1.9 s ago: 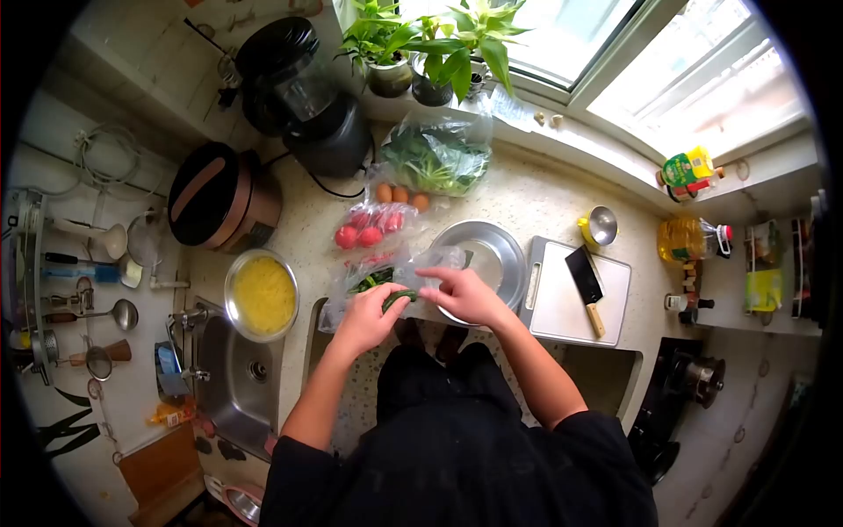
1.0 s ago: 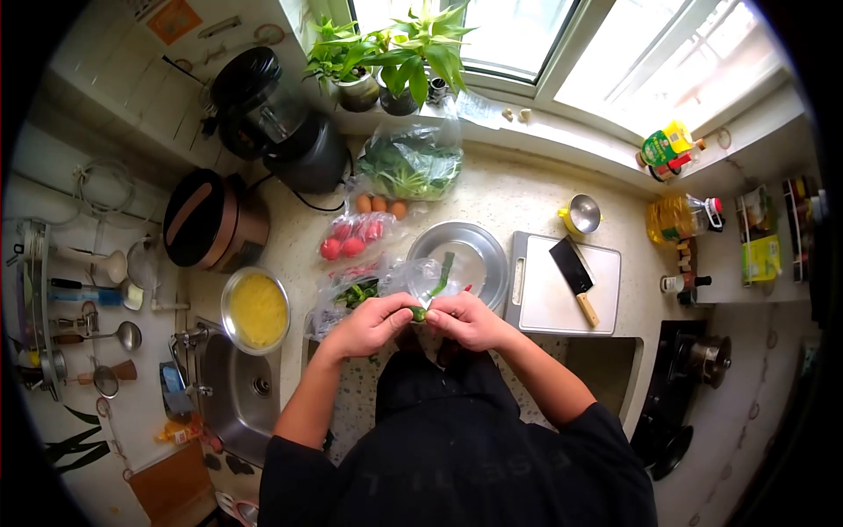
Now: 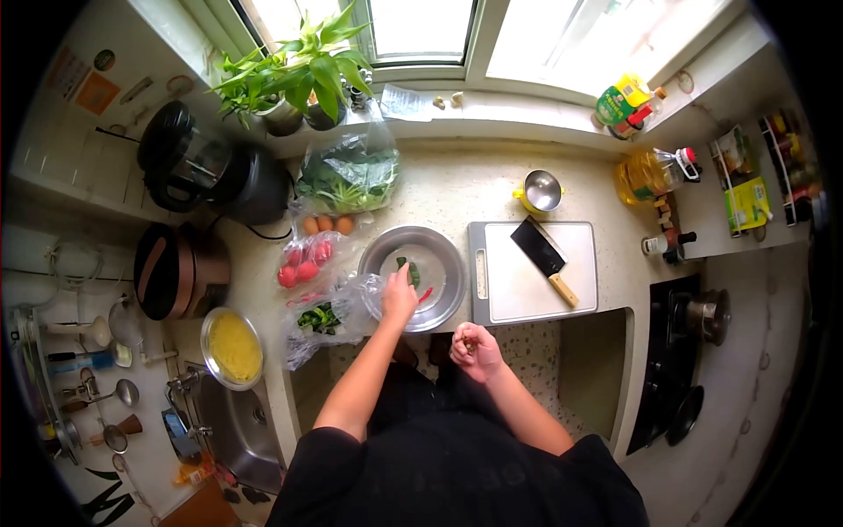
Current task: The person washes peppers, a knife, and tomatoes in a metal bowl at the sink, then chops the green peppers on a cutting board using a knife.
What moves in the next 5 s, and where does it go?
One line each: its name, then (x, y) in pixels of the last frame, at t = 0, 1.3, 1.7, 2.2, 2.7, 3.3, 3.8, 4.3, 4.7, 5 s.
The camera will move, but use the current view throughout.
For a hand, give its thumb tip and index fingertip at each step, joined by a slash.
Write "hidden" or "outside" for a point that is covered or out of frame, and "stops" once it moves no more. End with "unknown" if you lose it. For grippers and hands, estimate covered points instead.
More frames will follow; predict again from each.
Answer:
clear plastic bag of peppers: (324, 319) (305, 320) (323, 346) (325, 348) (314, 325) (313, 344) (315, 345) (297, 335) (315, 377) (339, 409)
green pepper: (402, 265) hidden hidden (404, 285) stops
left hand: (413, 287)/(407, 265) (261, 367)/(243, 325) (290, 352)/(293, 345) (270, 347)/(289, 357) (259, 336)/(279, 334) (277, 393)/(272, 384) (258, 398)/(256, 393) (242, 430)/(244, 426) (296, 411)/(279, 400) (318, 456)/(306, 457)
right hand: (467, 330)/(461, 337) (306, 323)/(313, 317) (280, 356)/(295, 346) (274, 335)/(291, 347) (287, 352)/(294, 352) (261, 342)/(287, 349) (269, 320)/(286, 324) (264, 304)/(281, 313) (251, 404)/(272, 402) (291, 415)/(318, 422)

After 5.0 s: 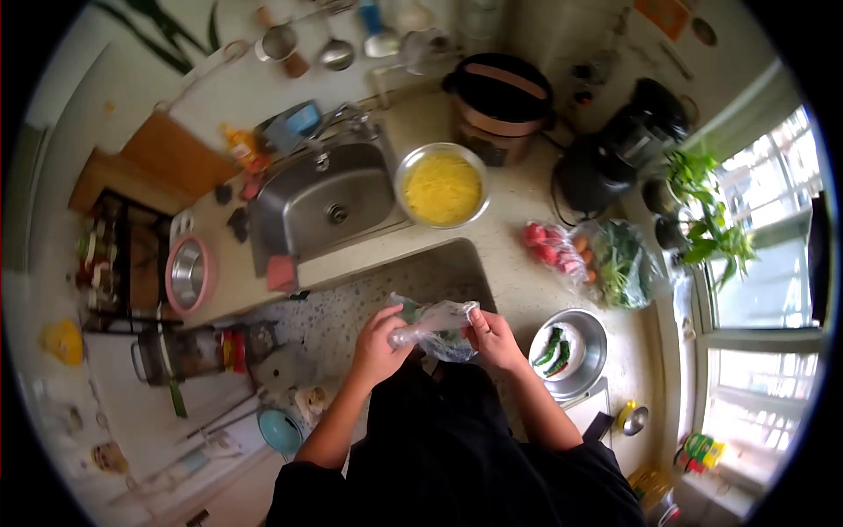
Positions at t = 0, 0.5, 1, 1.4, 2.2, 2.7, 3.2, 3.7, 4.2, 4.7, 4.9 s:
clear plastic bag of peppers: (435, 329) (306, 367) (191, 397) (145, 373) hidden hidden hidden hidden hidden hidden hidden
left hand: (410, 340)/(403, 328) (270, 390)/(267, 389) (174, 423)/(173, 421) (129, 393)/(131, 392) (207, 438)/(201, 437) (283, 453)/(283, 451) (290, 424)/(293, 425) (289, 423)/(290, 423) (297, 423)/(298, 423) (288, 418)/(289, 417) (289, 417)/(290, 416)
right hand: (473, 309)/(464, 336) (339, 359)/(339, 363) (197, 397)/(203, 397) (166, 390)/(170, 397) (280, 408)/(283, 412) (292, 415)/(297, 413) (284, 416)/(289, 420) (288, 415)/(291, 417) stops

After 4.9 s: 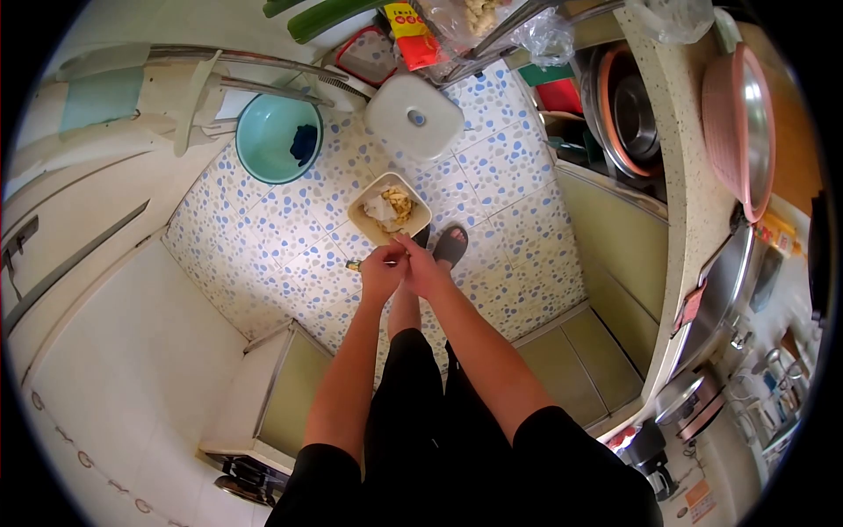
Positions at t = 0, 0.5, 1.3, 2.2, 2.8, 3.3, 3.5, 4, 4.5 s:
metal bowl: (568, 480) (568, 480) (568, 480) (568, 480) (590, 465) (676, 424) (703, 406) (719, 342) (723, 334)
left hand: (404, 256)/(401, 249) (389, 248)/(382, 242) (485, 314)/(485, 303) (575, 464)/(571, 458) (596, 464)/(595, 451) (672, 428)/(682, 385) (697, 412)/(705, 378) (711, 344)/(710, 323) (715, 337)/(715, 315)
right hand: (404, 234)/(392, 238) (422, 248)/(421, 242) (568, 362)/(557, 348) (538, 490)/(529, 476) (562, 483)/(563, 478) (644, 447)/(645, 440) (671, 431)/(670, 422) (709, 366)/(714, 361) (736, 317)/(734, 312)

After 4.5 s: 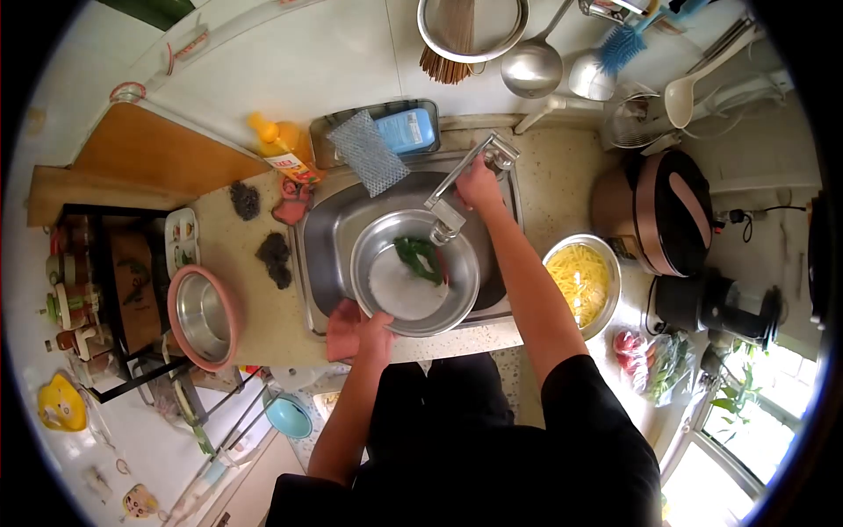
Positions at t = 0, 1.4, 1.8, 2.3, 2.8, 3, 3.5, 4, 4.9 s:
metal bowl: (415, 273) (420, 263) (419, 266) (414, 270) (410, 269) (408, 269) (407, 253) (402, 260) (403, 285)
red chili pepper: (441, 267) (441, 267) (434, 269) (422, 270) (411, 277) (404, 280) (380, 293) stops
left hand: (386, 317)/(379, 295) (397, 300)/(372, 258) (393, 304)/(370, 260) (387, 308)/(369, 267) (381, 304)/(364, 269) (374, 303)/(363, 269) (381, 300)/(368, 266) (375, 305)/(369, 281) (371, 329)/(359, 293)
right hand: (459, 174)/(472, 155) (428, 242)/(426, 246) (437, 249)/(424, 250) (428, 239)/(423, 237) (419, 272)/(415, 246) (422, 290)/(411, 254) (464, 215)/(452, 192) (459, 215)/(458, 192) (409, 270)/(421, 253)

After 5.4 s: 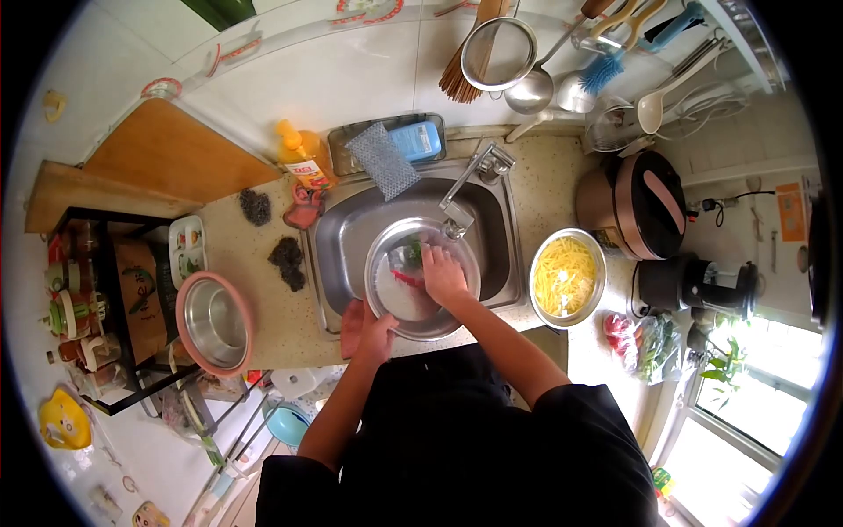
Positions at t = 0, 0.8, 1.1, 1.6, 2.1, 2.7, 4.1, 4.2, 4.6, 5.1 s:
metal bowl: (423, 278) (419, 280) (419, 281) (421, 280) (421, 276) (422, 284) (391, 274) (390, 273) (406, 275) (370, 258)
green pepper: (412, 253) (415, 275) (412, 264) (417, 286) (419, 253) (412, 277) hidden hidden hidden (447, 268)
left hand: (392, 321)/(382, 294) (390, 321)/(381, 297) (387, 321)/(378, 297) (389, 320)/(382, 293) (390, 315)/(382, 291) (393, 319)/(379, 286) (383, 317)/(344, 278) (383, 321)/(347, 282) (392, 328)/(370, 291) (358, 293)/(341, 278)
right hand: (416, 267)/(428, 248) (418, 297)/(424, 260) (419, 280)/(428, 261) (434, 292)/(430, 277) (428, 275)/(438, 259) (411, 288)/(425, 272) (422, 273)/(430, 259) (419, 273)/(424, 261) (410, 263)/(409, 264) (445, 277)/(453, 263)

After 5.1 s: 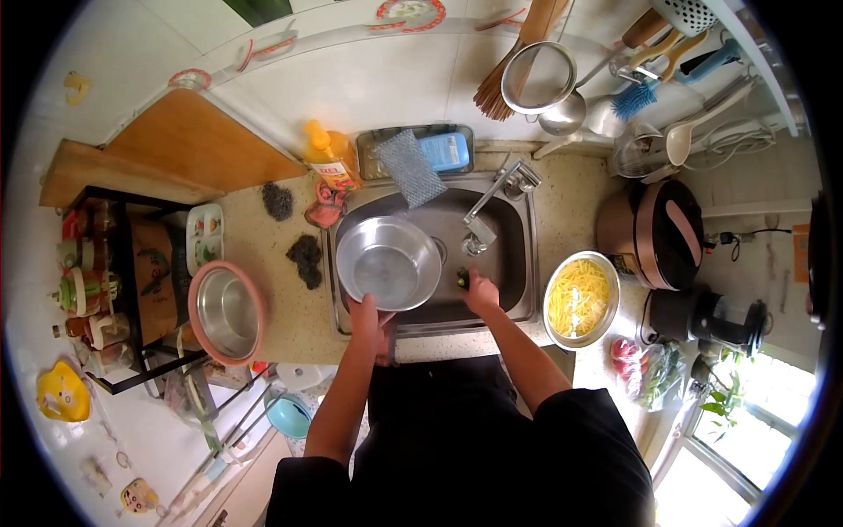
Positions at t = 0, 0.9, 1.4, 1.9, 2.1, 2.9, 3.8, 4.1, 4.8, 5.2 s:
metal bowl: (389, 263) (405, 251) stops
green pepper: (464, 279) (469, 265) (452, 286) (469, 332) (507, 371) (558, 514) (605, 489) (605, 498) (600, 510) (603, 506)
green pepper: hidden hidden hidden hidden (479, 357) (518, 483) (568, 462) (572, 474) (565, 484) (565, 484)
red chili pepper: hidden hidden hidden (442, 309) (481, 348) (536, 484) (586, 464) (585, 478) (577, 489) (577, 489)
cleaver with wooden handle: hidden hidden hidden (580, 488) (580, 488) (580, 488) (584, 487) (580, 497) (581, 520) (604, 490)
left hand: (374, 298)/(358, 281) (379, 282)/(363, 269) (413, 311)/(412, 302) (445, 325)/(442, 322) (476, 362)/(478, 358) (539, 492)/(535, 493) (590, 472)/(582, 473) (589, 486)/(589, 479) (585, 493)/(594, 489) (567, 480)/(568, 475)
right hand: (461, 288)/(470, 275) (458, 272)/(460, 270) (436, 282)/(430, 284) (449, 316)/(438, 303) (484, 354)/(478, 335) (533, 499)/(535, 488) (566, 497)/(568, 501) (564, 511)/(561, 510) outside (591, 510)/(586, 506)

